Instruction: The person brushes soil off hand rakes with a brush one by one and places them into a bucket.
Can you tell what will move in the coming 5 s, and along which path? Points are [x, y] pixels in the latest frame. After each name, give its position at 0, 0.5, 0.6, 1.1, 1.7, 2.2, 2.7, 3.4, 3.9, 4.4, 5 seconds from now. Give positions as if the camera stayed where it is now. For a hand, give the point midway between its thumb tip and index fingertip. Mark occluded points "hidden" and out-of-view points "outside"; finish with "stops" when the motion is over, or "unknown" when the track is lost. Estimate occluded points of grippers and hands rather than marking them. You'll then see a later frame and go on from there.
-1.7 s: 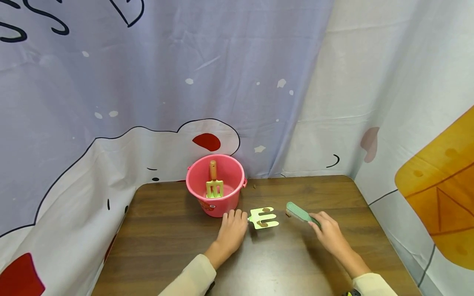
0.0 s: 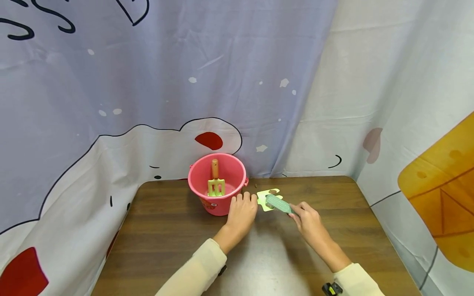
green scrubbing brush: [287, 208] [298, 205] [298, 205] [284, 207] [280, 209] [284, 208] [294, 205] [285, 205] [283, 209] [294, 205] [287, 204]
right hand: [289, 208] [300, 206] [301, 206] [287, 209] [284, 209] [287, 208] [297, 207] [287, 207] [286, 209] [297, 206] [290, 206]

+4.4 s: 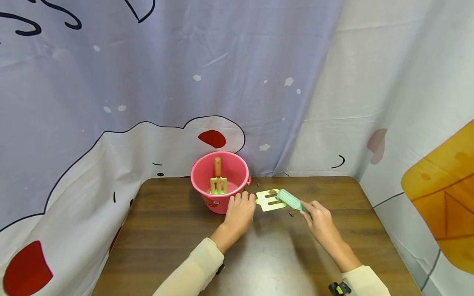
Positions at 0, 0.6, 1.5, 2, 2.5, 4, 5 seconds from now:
green scrubbing brush: [297, 205] [290, 204] [303, 203] [288, 206] [281, 209] [286, 205] [290, 202]
right hand: [300, 205] [293, 206] [305, 205] [292, 208] [283, 210] [289, 207] [293, 204]

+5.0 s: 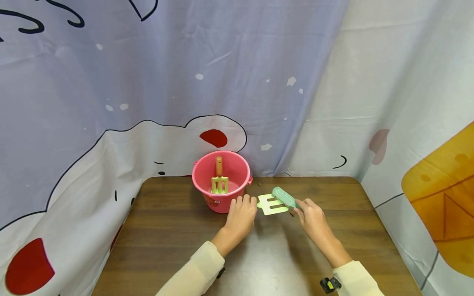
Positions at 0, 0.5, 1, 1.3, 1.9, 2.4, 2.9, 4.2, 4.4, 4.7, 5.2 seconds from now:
light green hand rake with wooden handle: [261, 205] [259, 205] [262, 206] [261, 205] [259, 204] [261, 205] [261, 206] [258, 201] stops
green scrubbing brush: [291, 202] [305, 202] [286, 204] [287, 203] [303, 203] [287, 203] [291, 205] [305, 205] stops
right hand: [294, 204] [306, 203] [289, 205] [291, 204] [305, 204] [290, 204] [293, 205] [307, 205] stops

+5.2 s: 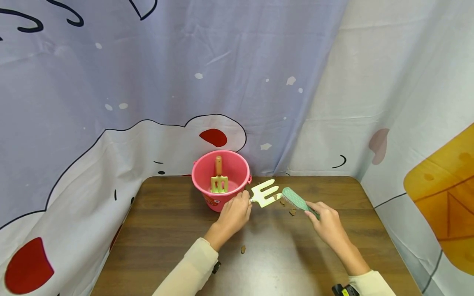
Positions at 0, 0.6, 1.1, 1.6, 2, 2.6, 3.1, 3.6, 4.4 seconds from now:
green scrubbing brush: [302, 204] [288, 206] [284, 205] [295, 202] [298, 199] [288, 205] [300, 202] [292, 200] [296, 207]
right hand: [304, 206] [291, 209] [288, 207] [298, 204] [300, 201] [291, 206] [301, 204] [294, 203] [299, 207]

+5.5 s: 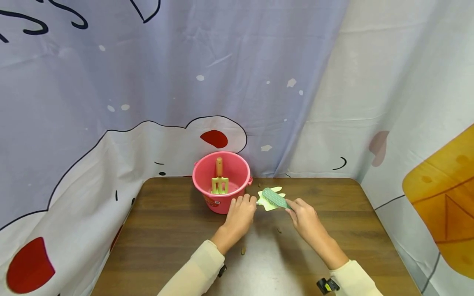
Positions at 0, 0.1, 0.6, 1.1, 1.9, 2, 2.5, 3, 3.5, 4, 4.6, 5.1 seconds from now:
light green hand rake with wooden handle: [261, 201] [260, 201] [258, 201] [256, 201] [230, 183] [227, 181] [214, 178] [211, 183] [212, 184] [214, 185] [216, 184] [217, 181]
green scrubbing brush: [282, 203] [284, 201] [301, 199] [312, 203] [318, 206] [319, 205] [321, 206] [323, 207] stops
left hand: [251, 205] [250, 205] [249, 206] [248, 205] [226, 188] [224, 186] [209, 187] [206, 185] [208, 180] [215, 174] [218, 173] [219, 170]
right hand: [285, 204] [288, 202] [302, 201] [314, 204] [321, 207] [322, 207] [324, 209] [326, 209] stops

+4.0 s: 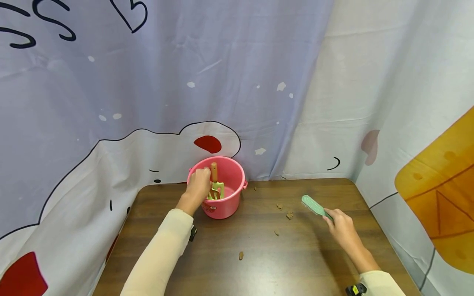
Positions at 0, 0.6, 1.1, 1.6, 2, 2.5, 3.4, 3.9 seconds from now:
green scrubbing brush: [319, 210] [319, 209] [320, 210] [321, 212] [318, 219] [315, 228] [309, 237] [306, 242]
left hand: [210, 179] [213, 177] [213, 175] [211, 171] [212, 173] [209, 182] [193, 209] [195, 221]
right hand: [322, 212] [323, 212] [323, 212] [324, 214] [321, 221] [318, 232] [312, 241] [309, 244]

